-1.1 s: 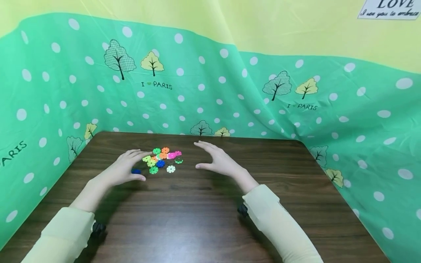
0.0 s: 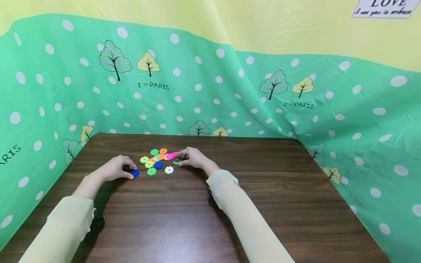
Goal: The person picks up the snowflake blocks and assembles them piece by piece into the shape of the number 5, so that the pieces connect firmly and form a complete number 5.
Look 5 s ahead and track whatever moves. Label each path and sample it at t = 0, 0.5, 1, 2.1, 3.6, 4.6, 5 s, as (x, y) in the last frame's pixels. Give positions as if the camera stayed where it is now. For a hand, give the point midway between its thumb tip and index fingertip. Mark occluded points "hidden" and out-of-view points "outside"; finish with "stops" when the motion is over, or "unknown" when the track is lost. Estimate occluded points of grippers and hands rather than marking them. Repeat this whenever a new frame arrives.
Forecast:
blue snowflake block: (135, 173) (134, 174) (136, 172) (168, 155) (205, 164) (208, 168) (208, 169)
brown snowflake block: (177, 161) (178, 162) (181, 160) (205, 151) (210, 164) (214, 166) (213, 168)
left hand: (141, 175) (139, 175) (140, 171) (175, 157) (211, 166) (214, 169) (213, 171)
right hand: (183, 160) (183, 163) (187, 162) (211, 152) (218, 163) (222, 167) (219, 169)

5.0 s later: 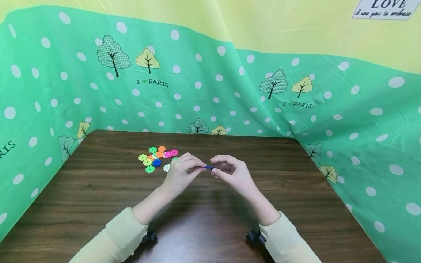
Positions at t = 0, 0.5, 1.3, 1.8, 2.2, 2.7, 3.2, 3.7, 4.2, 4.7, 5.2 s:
blue snowflake block: (209, 168) (211, 167) (219, 166) (218, 164) (217, 164) (217, 164) (215, 161) (211, 160) (206, 162) stops
white snowflake block: (167, 168) (167, 168) (167, 168) (168, 168) (166, 167) (170, 162) (181, 155) (192, 158) (197, 161) stops
left hand: (213, 169) (200, 164) (176, 167) (175, 170) (174, 170) (178, 163) (189, 155) (200, 157) (205, 160) stops

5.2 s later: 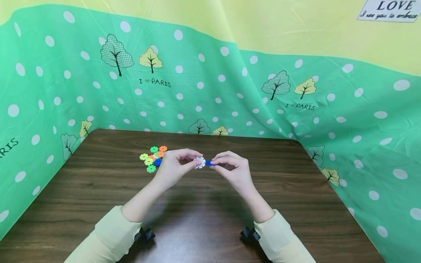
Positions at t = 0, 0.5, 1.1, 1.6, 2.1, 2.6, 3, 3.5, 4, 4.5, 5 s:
blue snowflake block: (209, 164) (211, 166) (210, 164) (209, 164) (209, 166) (213, 165) (214, 165) (218, 166) (224, 166) stops
white snowflake block: (200, 163) (200, 163) (201, 163) (202, 164) (203, 165) (205, 163) (205, 164) (207, 167) (213, 167) (216, 166) (216, 167)
left hand: (208, 160) (209, 161) (209, 162) (210, 161) (211, 162) (208, 162) (209, 165) (209, 167) (182, 158) (167, 162) (165, 164)

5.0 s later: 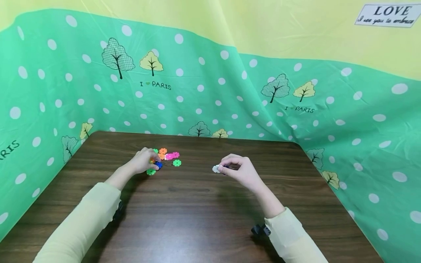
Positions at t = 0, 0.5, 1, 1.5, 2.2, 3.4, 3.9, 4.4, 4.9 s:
blue snowflake block: (159, 165) (160, 164) (174, 163) (188, 165) (199, 165) (202, 168) (209, 167) (215, 168) (215, 169)
left hand: (165, 166) (166, 163) (182, 158) (195, 160) (207, 165) (210, 168) (201, 165) (172, 162) (159, 173)
right hand: (225, 169) (224, 169) (223, 168) (219, 168) (217, 167) (216, 168) (223, 167) (227, 167) (226, 169)

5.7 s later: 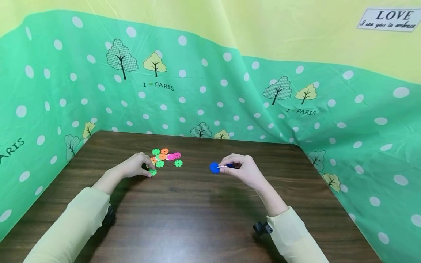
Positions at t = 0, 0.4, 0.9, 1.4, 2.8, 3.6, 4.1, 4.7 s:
blue snowflake block: (230, 166) (230, 167) (231, 167) (232, 167) (227, 166) (225, 170) (221, 177) (217, 184)
white snowflake block: (222, 167) (222, 167) (223, 169) (224, 168) (219, 165) (217, 168) (219, 168) (215, 178)
green snowflake block: (153, 172) (154, 175) (156, 171) (170, 165) (203, 164) (204, 168) (206, 163) (210, 165)
left hand: (158, 175) (160, 177) (162, 173) (176, 164) (207, 164) (208, 167) (210, 162) (216, 163)

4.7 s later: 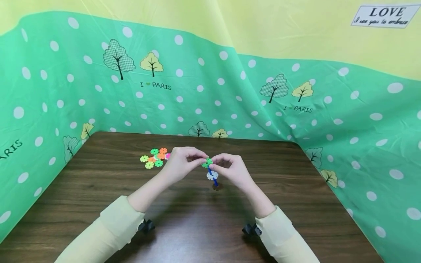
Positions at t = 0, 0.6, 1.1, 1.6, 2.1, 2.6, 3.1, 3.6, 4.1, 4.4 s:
white snowflake block: (212, 175) (217, 173) (220, 171) (221, 172) (220, 170) (221, 171) (221, 171) (221, 172) (220, 172) (217, 172)
blue snowflake block: (210, 169) (216, 166) (221, 164) (223, 164) (222, 163) (222, 164) (222, 164) (222, 164) (221, 164) (218, 164)
green snowflake block: (207, 162) (214, 159) (221, 157) (223, 157) (223, 156) (223, 156) (223, 156) (222, 156) (221, 156) (219, 156)
yellow snowflake block: (149, 165) (149, 165) (149, 165) (149, 165) (150, 165) (147, 165) (154, 161) (169, 156) (187, 152) (193, 152)
left hand: (214, 160) (195, 154) (172, 157) (162, 163) (159, 168) (157, 167) (160, 162) (172, 155) (189, 154) (196, 153)
right hand: (216, 165) (223, 161) (229, 160) (231, 159) (231, 158) (231, 158) (231, 158) (230, 157) (229, 156) (227, 156)

